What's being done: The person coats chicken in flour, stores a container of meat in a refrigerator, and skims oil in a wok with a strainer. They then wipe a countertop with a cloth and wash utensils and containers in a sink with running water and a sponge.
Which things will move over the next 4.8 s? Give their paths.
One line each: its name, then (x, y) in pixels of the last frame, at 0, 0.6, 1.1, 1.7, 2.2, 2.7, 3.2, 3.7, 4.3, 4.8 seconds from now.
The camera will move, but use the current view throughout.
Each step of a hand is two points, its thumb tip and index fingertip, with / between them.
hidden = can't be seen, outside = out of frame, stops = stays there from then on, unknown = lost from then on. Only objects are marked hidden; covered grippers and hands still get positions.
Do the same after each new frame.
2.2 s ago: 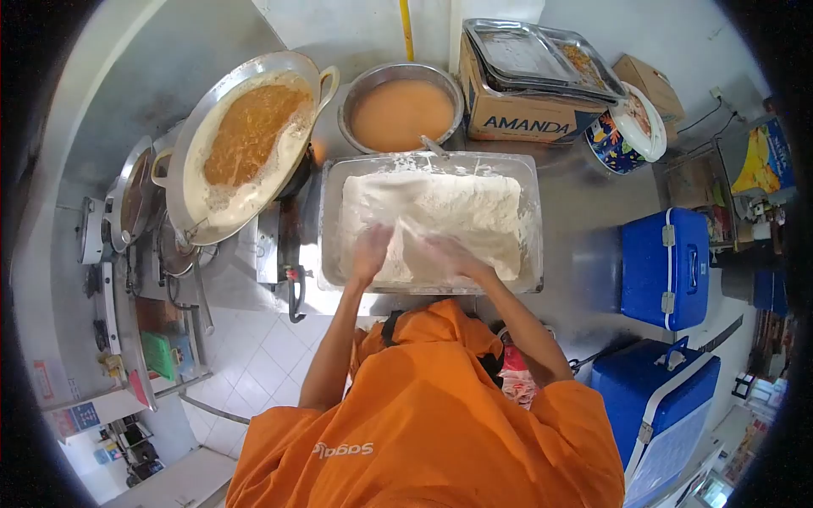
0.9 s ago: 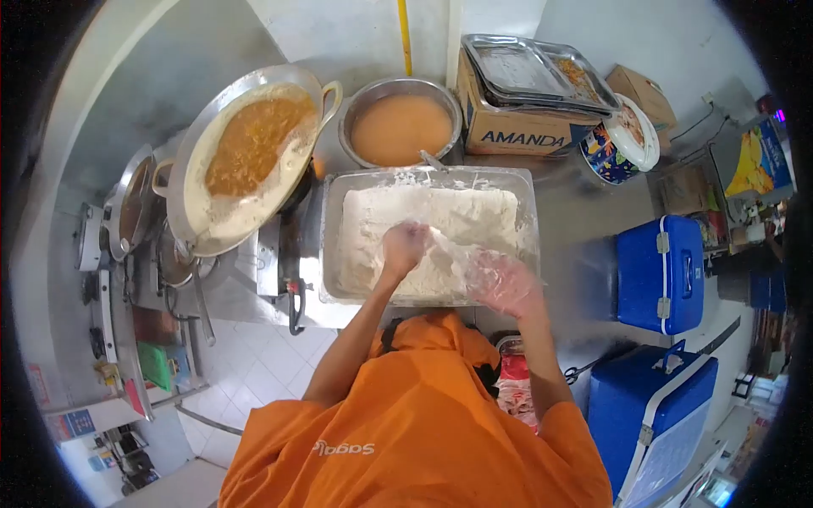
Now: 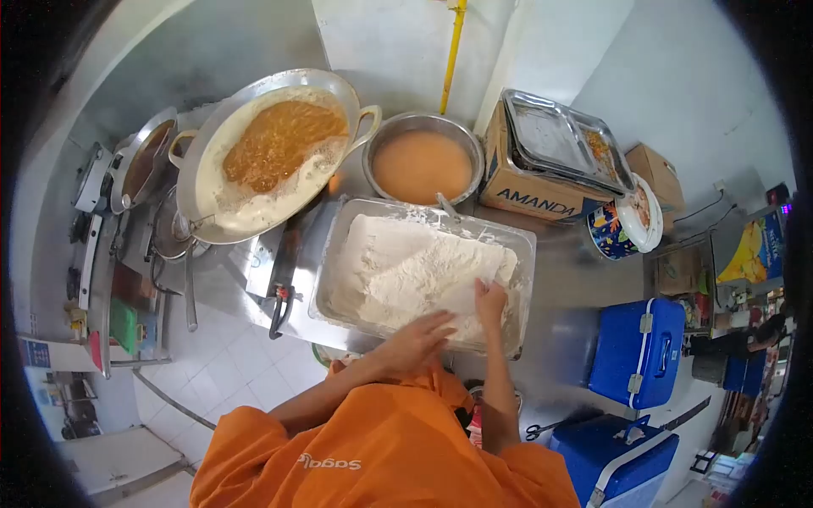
batter-coated wire strainer ladle: (446, 204) (431, 197) (430, 149) (437, 170) (406, 175) (402, 174) (450, 180) (414, 155) (421, 159) (454, 201)
left hand: (441, 338)/(447, 325) (304, 309)/(285, 303) (300, 402)/(285, 400) (321, 404)/(304, 401) (317, 410)/(301, 408) (314, 403)/(297, 400) (314, 402)/(298, 401) (306, 399)/(291, 396) (293, 326)/(301, 324) (302, 289)/(317, 307)
right hand: (474, 282)/(483, 292) (432, 193)/(435, 209) (462, 199)/(471, 207) (489, 197)/(499, 202) (451, 199)/(453, 208) (464, 201)/(461, 213) (461, 189)/(469, 196) (465, 192)/(460, 203) (469, 196)/(469, 202) (525, 288)/(529, 302)

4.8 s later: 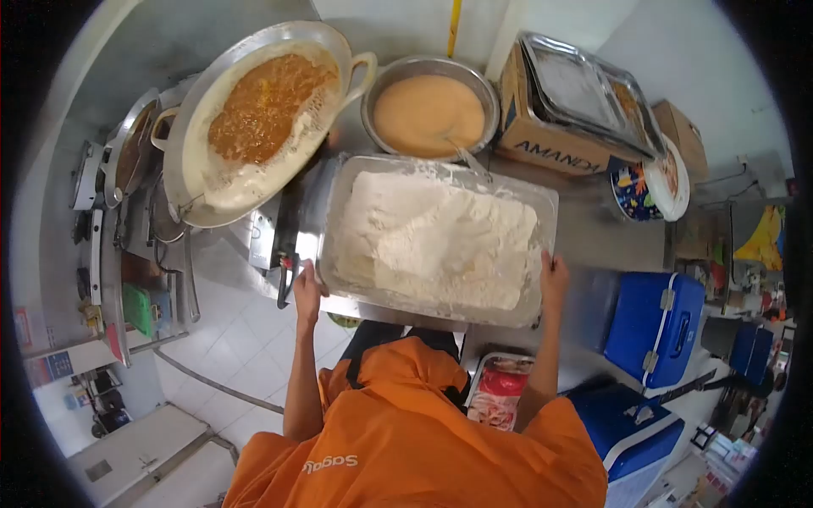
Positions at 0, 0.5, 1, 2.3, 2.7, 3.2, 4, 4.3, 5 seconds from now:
metal tub of flour: (437, 241) (392, 320) (306, 400) (343, 330) (374, 308) (387, 327) (387, 327) (387, 327) hidden
metal tray of bagged chicken: (500, 391) (500, 391) (500, 391) (500, 391) (500, 391) (486, 431) (266, 487) (226, 489) (152, 482)
left hand: (304, 262)/(321, 278) (253, 356)/(276, 369) (208, 422)/(215, 413) (330, 371)/(333, 374) (397, 325)/(400, 326) (379, 368)/(375, 362) (272, 484)/(274, 469) (238, 489)/(241, 481) (186, 478)/(189, 477)
right hand: (545, 252)/(549, 267) (504, 325)/(509, 329) (376, 409)/(384, 415) (396, 308)/(401, 307) (471, 441)/(473, 442) (494, 423)/(496, 415) (314, 478)/(318, 466) (254, 482)/(248, 469) (151, 425)/(150, 421)

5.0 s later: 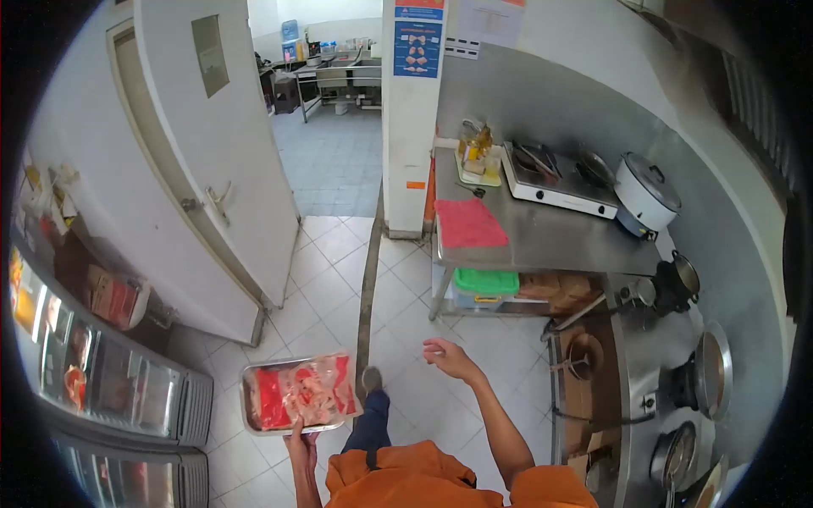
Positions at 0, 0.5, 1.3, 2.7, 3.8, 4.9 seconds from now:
metal tray of bagged chicken: (300, 394) (293, 249) hidden (304, 205) (294, 232) (267, 427)
left hand: (300, 418)/(296, 409) (290, 266)/(294, 265) unknown
right hand: (428, 355)/(427, 343) (428, 198)/(430, 192) (445, 58)/(445, 44) (444, 58)/(446, 46) (371, 197)/(371, 199) (269, 304)/(270, 303)

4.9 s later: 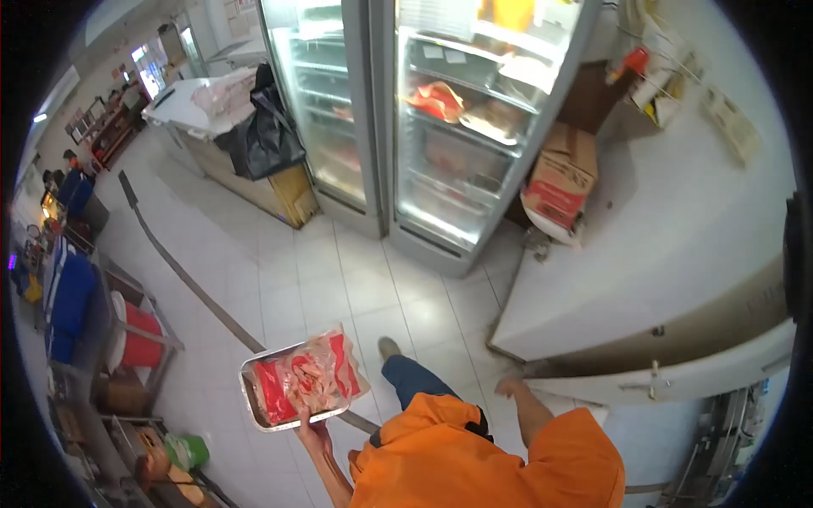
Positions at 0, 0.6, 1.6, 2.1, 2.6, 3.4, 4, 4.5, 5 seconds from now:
metal tray of bagged chicken: (304, 378) (254, 231) (411, 132) (494, 144) (492, 138) (492, 138) hidden hidden hidden
glass refrigerator door: (470, 127) (465, 86) (582, 185) (616, 213) (603, 233) (544, 238) (489, 146) hidden hidden
left hand: (306, 409)/(295, 398) (242, 243)/(236, 240) (385, 109)/(395, 117) (473, 113)/(476, 117) (436, 119)/(443, 132) (363, 220)/(366, 228) (374, 221)/(372, 234) (288, 333)/(298, 334) (139, 503)/(145, 503)
right hand: (492, 389)/(494, 389) (381, 76)/(392, 76) (447, 220)/(464, 238) (486, 259)/(506, 280) (495, 269)/(504, 296) (396, 169)/(403, 191) (239, 307)/(237, 326) (147, 356)/(148, 345) (159, 364)/(159, 353)

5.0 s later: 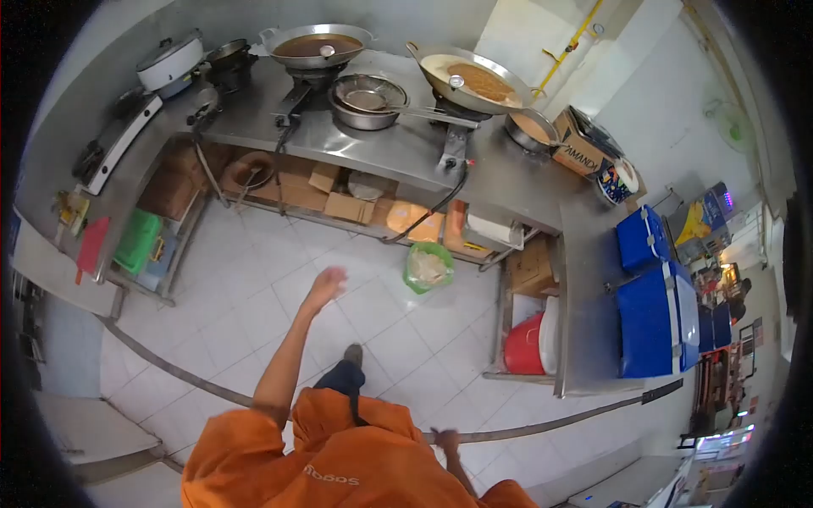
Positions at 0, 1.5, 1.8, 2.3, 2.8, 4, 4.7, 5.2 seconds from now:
small wire-handled mesh skimmer: (367, 97) (367, 97) (381, 86) (477, 48) (507, 80) (458, 54) (457, 38) (395, 38)
left hand: (341, 271)/(344, 271) (338, 113)/(342, 127) (345, 110)/(349, 122) (355, 125)/(356, 128) (333, 124)/(339, 138) (305, 293)/(305, 305) (295, 268)/(296, 277) (302, 274)/(300, 283)
right hand: (428, 431)/(438, 438) (388, 115)/(381, 124) (400, 109)/(393, 114) (502, 98)/(502, 97) (550, 101)/(547, 105) (479, 71)/(478, 70) (490, 60)/(486, 65) (446, 79)/(441, 71)

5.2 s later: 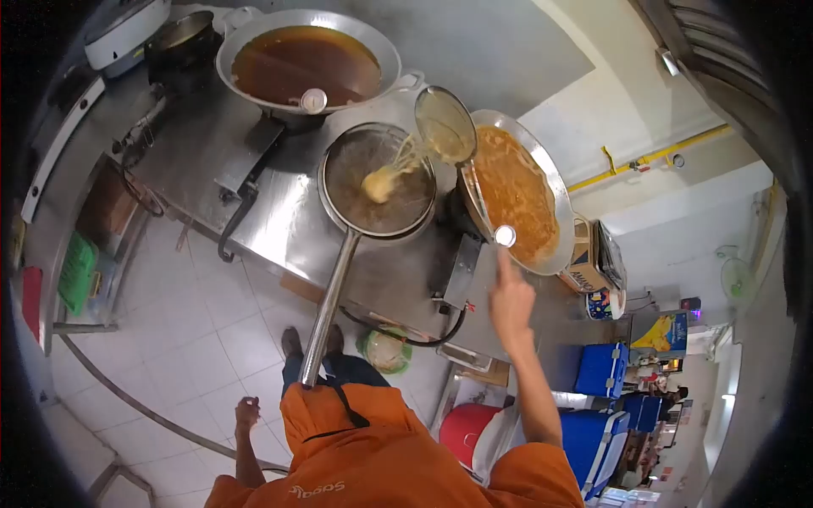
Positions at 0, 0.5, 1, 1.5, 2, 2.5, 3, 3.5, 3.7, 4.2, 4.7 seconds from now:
small wire-handled mesh skimmer: (446, 126) (372, 175) stops
pink-red cloth: (32, 300) (32, 300) (32, 300) (32, 300) (32, 300) (32, 300) (82, 402) outside outside outside (521, 466)
left hand: (257, 398)/(255, 401) (248, 408)/(248, 409) (304, 474)/(299, 475) (260, 450)/(255, 452) (200, 473)/(205, 474) (212, 456)/(223, 461) (204, 373)/(216, 368) (258, 495)/(281, 494) outside (532, 503)/(539, 493) (427, 398)/(435, 381)
right hand: (500, 273)/(500, 251) (435, 296)/(425, 295) (457, 309)/(429, 309) (460, 304)/(436, 302) (361, 332)/(359, 341) (56, 317)/(58, 311) (53, 384)/(46, 371) outside outside outside (532, 457)/(531, 471)

